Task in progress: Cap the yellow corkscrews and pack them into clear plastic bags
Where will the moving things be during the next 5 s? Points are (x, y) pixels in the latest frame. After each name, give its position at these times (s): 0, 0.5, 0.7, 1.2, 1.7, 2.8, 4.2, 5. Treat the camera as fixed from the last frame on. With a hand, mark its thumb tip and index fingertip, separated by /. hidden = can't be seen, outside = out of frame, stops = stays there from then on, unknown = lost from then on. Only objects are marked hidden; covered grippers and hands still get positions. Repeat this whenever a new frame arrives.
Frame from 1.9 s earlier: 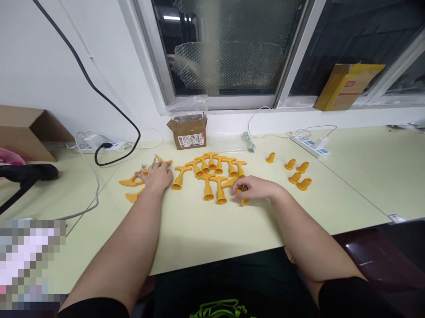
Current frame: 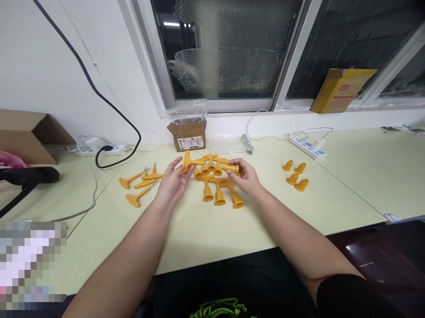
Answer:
yellow T-handle corkscrew: (191, 162) (198, 164) (205, 169) (203, 178) (199, 175) (189, 180) (195, 186) (195, 186)
yellow T-handle corkscrew: (153, 175) (153, 175) (153, 175) (153, 175) (153, 175) (153, 175) (156, 175) (177, 158)
yellow corkscrew cap: (232, 169) (229, 168) (229, 172) (224, 178) (222, 176) (194, 199) stops
yellow corkscrew cap: (288, 165) (288, 165) (288, 165) (288, 165) (288, 165) (288, 165) hidden (252, 161)
left hand: (184, 165)/(181, 159) (191, 167)/(189, 160) (199, 171)/(199, 162) (217, 181)/(206, 178) (212, 177)/(200, 175) (199, 179)/(188, 173) (159, 176)/(156, 176) (174, 160)/(173, 162)
right hand: (227, 171)/(228, 166) (226, 172)/(227, 166) (224, 175)/(223, 169) (219, 179)/(219, 178) (218, 184)/(220, 174) (236, 173)/(237, 171) (274, 161)/(279, 157) (248, 163)/(255, 155)

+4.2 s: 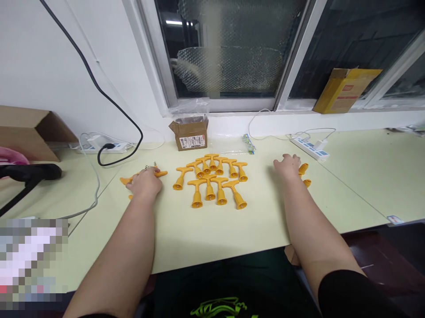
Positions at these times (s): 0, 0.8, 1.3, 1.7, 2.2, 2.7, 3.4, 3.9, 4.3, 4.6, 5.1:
yellow T-handle corkscrew: (157, 173) (179, 157) (199, 161) (206, 172) (202, 179) (206, 184) (230, 177) (252, 189) (248, 188) (245, 183) (245, 183)
yellow T-handle corkscrew: (131, 197) (131, 197) (131, 197) (131, 197) (131, 197) (131, 197) (131, 197) (131, 197) (148, 196) (154, 191) (174, 182)
yellow corkscrew cap: hidden (254, 161) (233, 169) (230, 174) (226, 185) (229, 193) (240, 193) (260, 202) (254, 203) (249, 198) (249, 198)
left hand: (161, 174)/(157, 175) (176, 159)/(174, 161) (196, 164)/(193, 166) (211, 174)/(209, 172) (218, 186)/(207, 180) (219, 197)/(209, 186) (181, 167)/(183, 168) (157, 181)/(152, 178) (153, 186)/(155, 178) (158, 181)/(159, 173) (172, 171)/(170, 160)
right hand: (276, 161)/(281, 157) (249, 163)/(257, 154) (231, 174)/(230, 167) (228, 179)/(225, 172) (220, 179)/(217, 185) (219, 184)/(217, 194) (238, 188)/(232, 185) (255, 197)/(249, 188) (245, 199)/(247, 190) (241, 193)/(243, 188) (283, 163)/(285, 160)

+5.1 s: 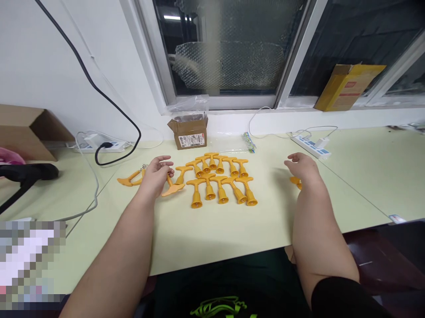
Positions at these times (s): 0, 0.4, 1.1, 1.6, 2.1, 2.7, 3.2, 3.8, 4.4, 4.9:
yellow T-handle corkscrew: (172, 186) (177, 191) (187, 192) (183, 191) (198, 187) (199, 178) (203, 176) (203, 183) (201, 183) (199, 180)
yellow corkscrew cap: (295, 180) (291, 180) (267, 177) (263, 171) (239, 172) (239, 174) (228, 179) (227, 187) (226, 183) (222, 181)
left hand: (171, 170)/(170, 159) (174, 169)/(173, 159) (194, 186)/(198, 174) (193, 185)/(190, 182) (205, 179)/(206, 171) (203, 180)/(202, 172) (211, 175)/(207, 172) (219, 187)/(202, 181) (219, 188)/(202, 182) (215, 181)/(198, 178)
right hand: (285, 162)/(286, 159) (282, 166)/(283, 162) (264, 173)/(266, 166) (264, 177)/(262, 170) (240, 175)/(234, 165) (238, 181)/(236, 173) (226, 184)/(226, 177) (223, 177)/(222, 183) (228, 173)/(227, 185) (226, 177)/(226, 181)

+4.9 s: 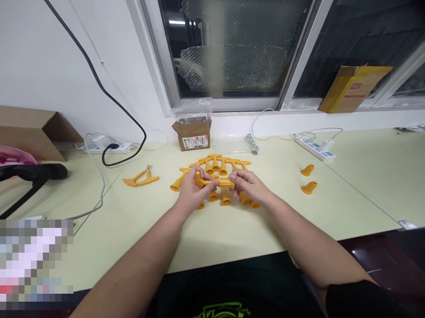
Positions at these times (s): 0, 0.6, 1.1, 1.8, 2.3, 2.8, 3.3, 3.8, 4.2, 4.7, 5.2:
yellow T-handle corkscrew: (203, 181) (203, 180) (183, 169) (188, 190) stops
yellow T-handle corkscrew: (148, 178) (148, 178) (148, 178) (148, 178) (153, 181) (176, 160) (201, 174) (211, 179) (211, 181) (209, 181) (208, 180)
yellow corkscrew cap: (226, 183) (225, 183) (181, 191) (187, 206) stops
yellow corkscrew cap: (309, 187) (309, 187) (309, 187) (313, 186) (314, 186) (264, 172) (235, 173) (234, 179) (236, 181) (232, 183) (229, 180)
left hand: (218, 182)/(202, 179) (218, 182)/(204, 178) (192, 168)/(187, 165) (189, 184)/(186, 180) (155, 189)/(158, 181) (175, 160)/(176, 155) (200, 168)/(197, 172) (225, 181)/(212, 176) (226, 183)/(211, 178) (225, 185)/(208, 178) (222, 181)/(206, 179)
right hand: (229, 178)/(229, 182) (227, 182)/(230, 185) (230, 185)/(230, 182) (282, 158)/(283, 158) (306, 189)/(308, 183) (259, 177)/(263, 166) (234, 178)/(234, 171) (230, 182)/(229, 177) (231, 180)/(231, 174) (235, 170)/(232, 183) (231, 174)/(231, 182)

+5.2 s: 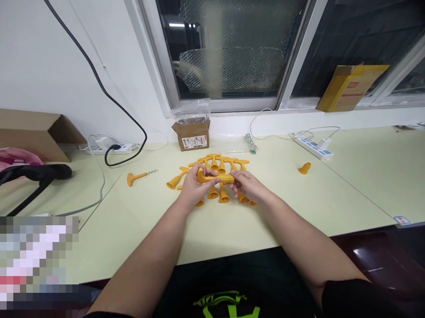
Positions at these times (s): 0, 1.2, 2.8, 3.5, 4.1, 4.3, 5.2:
yellow T-handle corkscrew: (205, 178) (206, 173) (171, 190) stops
yellow T-handle corkscrew: (133, 178) (133, 178) (140, 176) (174, 160) (200, 170) (204, 174) (204, 173)
yellow corkscrew cap: (226, 178) (227, 180) (165, 204) stops
yellow corkscrew cap: (305, 168) (305, 168) hidden (276, 159) (241, 164) (235, 171) (232, 171)
left hand: (219, 179)/(204, 177) (216, 178)/(206, 164) (144, 176)/(140, 170) (182, 154)/(181, 153) (210, 171)/(206, 175) (212, 174)/(210, 176) (214, 173)/(210, 174)
right hand: (228, 172)/(229, 180) (231, 171)/(229, 179) (290, 158)/(294, 153) (273, 165)/(271, 158) (241, 170)/(243, 164) (236, 176)/(237, 169) (233, 177)/(234, 170)

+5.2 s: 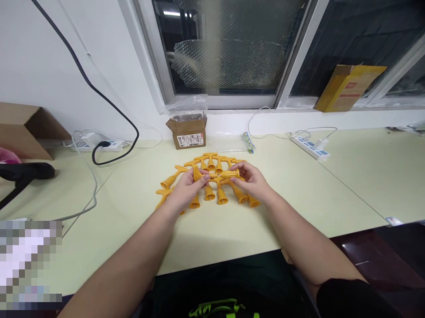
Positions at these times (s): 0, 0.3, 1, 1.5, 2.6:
yellow T-handle corkscrew: (201, 176) (202, 176) (199, 178) (204, 189) (252, 166)
yellow corkscrew cap: (230, 174) (231, 179) (224, 179) (233, 192) hidden
left hand: (211, 175)/(207, 175) (214, 177)/(209, 180) (216, 182)/(204, 180) (221, 196)/(214, 191) (173, 176)/(174, 175)
right hand: (231, 179)/(232, 172) (227, 184)/(227, 178) (225, 186)/(226, 177) (227, 188)/(225, 189) (250, 174)/(251, 171)

